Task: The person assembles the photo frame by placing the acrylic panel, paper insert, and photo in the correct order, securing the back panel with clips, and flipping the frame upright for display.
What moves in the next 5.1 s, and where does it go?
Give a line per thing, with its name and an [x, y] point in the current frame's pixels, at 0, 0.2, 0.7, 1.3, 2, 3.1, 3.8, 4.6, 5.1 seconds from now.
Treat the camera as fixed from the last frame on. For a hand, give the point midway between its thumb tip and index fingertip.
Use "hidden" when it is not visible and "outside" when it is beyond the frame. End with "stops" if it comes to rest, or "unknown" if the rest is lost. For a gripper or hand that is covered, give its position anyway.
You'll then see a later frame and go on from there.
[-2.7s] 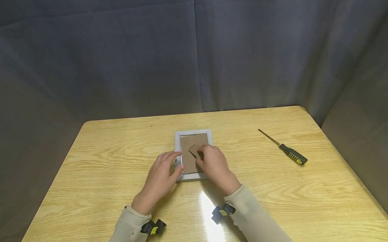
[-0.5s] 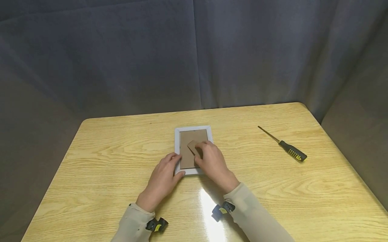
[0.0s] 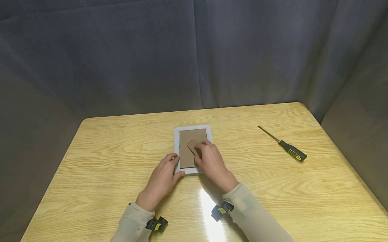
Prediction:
right hand: [196, 150] [196, 150] [196, 149] [196, 150] [196, 153] [196, 156] [197, 154] [220, 140] [251, 138]

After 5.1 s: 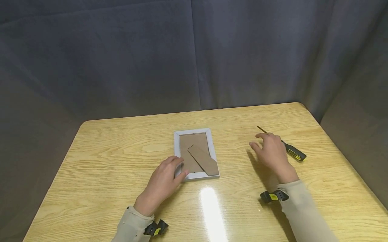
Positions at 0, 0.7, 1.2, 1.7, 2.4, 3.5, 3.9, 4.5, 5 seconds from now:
black and yellow screwdriver: [283, 144] [282, 144] [282, 144] [281, 144] [276, 135] [257, 135] [248, 139] [231, 147] [224, 149]
right hand: [251, 139] [274, 139] [275, 143] [276, 143] [272, 131] [250, 129] [241, 134] [225, 142] [218, 143]

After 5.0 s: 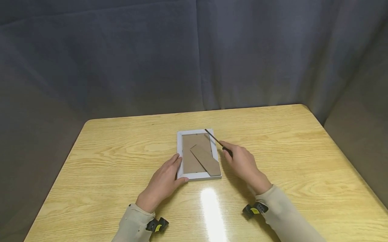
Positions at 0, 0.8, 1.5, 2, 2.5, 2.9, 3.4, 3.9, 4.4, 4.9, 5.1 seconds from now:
black and yellow screwdriver: [226, 149] [220, 149] [217, 148] [217, 150] [216, 151] [216, 151] [214, 152] stops
right hand: [220, 144] [214, 144] [213, 143] [212, 145] [211, 147] stops

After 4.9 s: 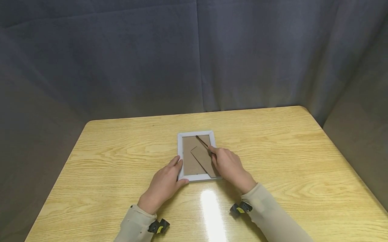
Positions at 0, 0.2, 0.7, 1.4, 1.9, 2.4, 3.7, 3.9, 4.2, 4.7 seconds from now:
black and yellow screwdriver: [213, 153] [213, 153] [213, 153] [212, 153] [212, 153] [212, 153] [208, 158] [207, 158] [206, 159] [205, 161]
right hand: [211, 149] [210, 149] [210, 149] [210, 150] [210, 149] [211, 149] [204, 152] [204, 153] [203, 154] [202, 156]

